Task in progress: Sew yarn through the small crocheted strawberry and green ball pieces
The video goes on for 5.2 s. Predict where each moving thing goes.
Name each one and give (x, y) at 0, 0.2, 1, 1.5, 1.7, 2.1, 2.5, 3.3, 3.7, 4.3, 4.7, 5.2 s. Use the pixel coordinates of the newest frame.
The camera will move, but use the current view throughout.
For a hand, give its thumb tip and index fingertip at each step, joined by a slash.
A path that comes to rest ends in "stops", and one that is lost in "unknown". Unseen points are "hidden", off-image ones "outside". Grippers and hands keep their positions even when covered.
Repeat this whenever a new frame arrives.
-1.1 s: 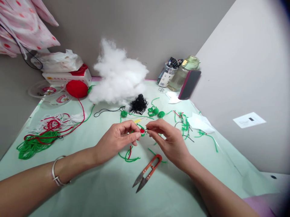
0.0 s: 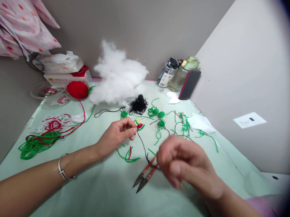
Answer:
small red, white and green crocheted piece: (140, 127) (141, 123) (138, 130) (141, 132) (137, 128) (137, 128) (137, 128) (141, 136) (143, 132) (143, 133) (139, 136) (134, 130)
sewing needle: (148, 122) (149, 120) (149, 126) (145, 131) (147, 121) (145, 132) (144, 132) hidden hidden hidden hidden hidden
short black yarn strand: (145, 149) (147, 134) (145, 128) (146, 137) (147, 128) (148, 142) (147, 143) (145, 146) (147, 140) (147, 144) (147, 148) (147, 155)
left hand: (138, 129)/(134, 132) (139, 126)/(136, 130) (140, 131)/(138, 131) (144, 134)/(141, 132) (140, 129)/(136, 129) (140, 129)/(136, 129) (140, 130)/(136, 129) (136, 140)/(141, 140) (141, 130)/(140, 131) (142, 133)/(140, 134) (143, 136)/(139, 137) (138, 133)/(133, 130)
right hand: (169, 163)/(162, 164) (153, 129)/(151, 125) (153, 129)/(149, 128) (149, 132)/(145, 135) (154, 129)/(149, 127) (151, 134)/(149, 139) (150, 136)/(149, 141) (146, 137)/(145, 141) (146, 133)/(144, 133) (146, 136)/(145, 130) (151, 141)/(142, 143) (170, 205)/outside

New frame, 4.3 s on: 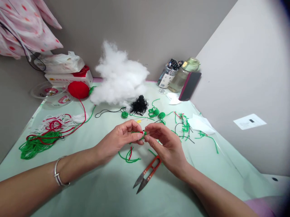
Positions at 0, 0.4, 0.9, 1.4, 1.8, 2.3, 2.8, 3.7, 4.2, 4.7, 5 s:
small red, white and green crocheted piece: (144, 134) (140, 137) (135, 131) (141, 132) (142, 132) (144, 136) (146, 141) (144, 135) (140, 134) (141, 135) (141, 131)
sewing needle: hidden hidden hidden (147, 133) (148, 133) (148, 136) (148, 140) (137, 139) hidden hidden hidden
short black yarn strand: (148, 145) (148, 149) (149, 156) (147, 144) (149, 143) (151, 147) (152, 151) (148, 142) (146, 131) (142, 146) (144, 149)
left hand: (144, 134)/(141, 135) (144, 137)/(140, 137) (139, 134)/(134, 131) (142, 133)/(139, 130) (142, 132)/(139, 130) (143, 136)/(141, 134) (145, 140)/(143, 138) (144, 135)/(140, 134) (146, 137)/(138, 137) (142, 134)/(135, 132) (141, 131)/(135, 129)
right hand: (147, 137)/(146, 131) (152, 141)/(143, 143) (172, 207)/outside (159, 134)/(152, 138) (161, 133)/(154, 139) (156, 134)/(151, 137) (153, 139)/(147, 140) (151, 135)/(146, 135) (149, 142)/(144, 142) (146, 171)/(138, 178) (155, 165)/(149, 169)

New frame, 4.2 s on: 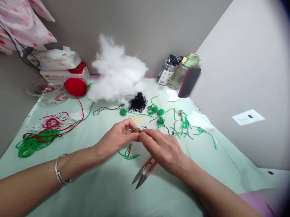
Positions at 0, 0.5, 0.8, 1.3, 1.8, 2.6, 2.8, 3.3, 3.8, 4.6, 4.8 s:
small red, white and green crocheted piece: (138, 131) (139, 131) (139, 128) (141, 128) (135, 122) (134, 122) (137, 123) (138, 127) (137, 126) (136, 130) (135, 130)
sewing needle: hidden hidden hidden (145, 130) (149, 127) (151, 124) (148, 129) (145, 129) (148, 131) (143, 123) (143, 123)
short black yarn strand: (145, 128) (140, 142) (141, 145) (149, 135) (147, 133) (148, 132) (147, 129) (153, 141) (152, 139) (143, 133) (144, 133)
left hand: (144, 133)/(136, 133) (140, 130)/(133, 129) (139, 127)/(133, 126) (140, 126)/(136, 126) (136, 124)/(135, 118) (137, 124)/(135, 120) (138, 126)/(138, 121) (140, 129)/(140, 124) (139, 129)/(137, 125) (136, 129)/(136, 129) (136, 128)/(137, 129)
right hand: (148, 138)/(142, 138) (144, 167)/(136, 173) (153, 160)/(147, 164) (156, 130)/(150, 135) (157, 129)/(152, 133) (155, 126)/(153, 129) (152, 129)/(150, 133) (151, 131)/(148, 135) (150, 131)/(149, 135) (149, 167)/(150, 171) (149, 164)/(150, 171)

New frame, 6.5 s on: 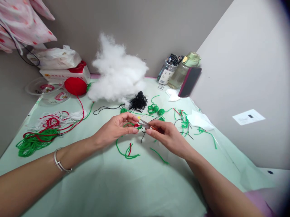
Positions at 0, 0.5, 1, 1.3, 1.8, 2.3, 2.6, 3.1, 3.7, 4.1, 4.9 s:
small red, white and green crocheted piece: (138, 127) (140, 128) (115, 103) (97, 137) stops
orange thread snips: (149, 125) (153, 123) (158, 119) (144, 167) stops
sewing needle: (143, 123) (143, 123) (143, 123) (145, 124) (149, 127) (154, 131) (174, 115) (140, 137) (113, 122) (102, 119) (119, 129)
short black yarn strand: (143, 136) (144, 136) (144, 136) (145, 138) (144, 136) (151, 139) (147, 144) (145, 141) (190, 116) (172, 114) (185, 111)
left hand: (139, 130)/(138, 122) (140, 131)/(141, 122) (117, 106)/(118, 99) (102, 122)/(101, 111) (147, 141)/(145, 134) (160, 155)/(151, 150) (154, 154)/(145, 150) (143, 146)/(136, 142) (113, 130)/(111, 125) (103, 126)/(100, 119) (114, 132)/(115, 129)
right hand: (147, 128)/(151, 135) (143, 132)/(147, 128) (151, 124)/(152, 126) (145, 142)/(145, 143) (149, 133)/(149, 135) (160, 133)/(154, 121) (182, 109)/(176, 105) (149, 141)/(149, 139) (194, 103)/(190, 103) (175, 108)/(175, 108) (172, 107)/(172, 109)

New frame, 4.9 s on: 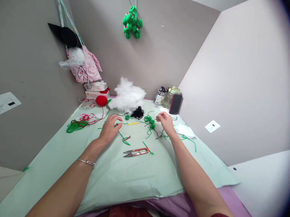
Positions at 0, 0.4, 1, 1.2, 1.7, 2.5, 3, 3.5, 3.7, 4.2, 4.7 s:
sewing needle: (124, 124) (129, 125) (137, 128) (137, 129) hidden hidden hidden hidden hidden hidden hidden
tangled black yarn bundle: (138, 113) (138, 113) (138, 113) (138, 113) (138, 113) (138, 113) (135, 116) (138, 110) (132, 120) (134, 117) (146, 107)
green crocheted ball: (152, 122) (137, 139) (127, 142) stops
left hand: (121, 123)/(122, 122) (135, 125)/(134, 125) (138, 130)/(138, 132) (138, 132)/(138, 132) (128, 126)/(129, 124) (108, 114)/(106, 114) (117, 117)/(116, 110) (115, 117)/(114, 112) (121, 119)/(120, 115) (108, 108)/(108, 113) (61, 101)/(55, 104)
right hand: (158, 115)/(159, 117) (148, 116)/(147, 118) (139, 122)/(139, 124) (143, 120)/(143, 122) (141, 119)/(141, 121) (125, 114)/(122, 116) (123, 109)/(122, 110) (123, 113)/(121, 114) (123, 114)/(121, 116) (137, 115)/(135, 117) (153, 102)/(151, 101)

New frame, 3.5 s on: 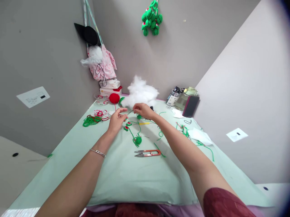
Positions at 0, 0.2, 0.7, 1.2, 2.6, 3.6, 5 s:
tangled black yarn bundle: (150, 110) (144, 120) (146, 117) (161, 107) (155, 113) (158, 102) hidden
left hand: (128, 115)/(128, 110) (134, 118)/(133, 114) (123, 106)/(122, 111) (81, 97)/(77, 99) (140, 124)/(137, 115) (94, 97)/(95, 100) (142, 98)/(143, 103)
right hand: (136, 112)/(133, 112) (136, 114)/(134, 115) (149, 115)/(146, 117) (166, 102)/(164, 102) (138, 118)/(136, 121) (155, 101)/(153, 102) (149, 99)/(149, 101)

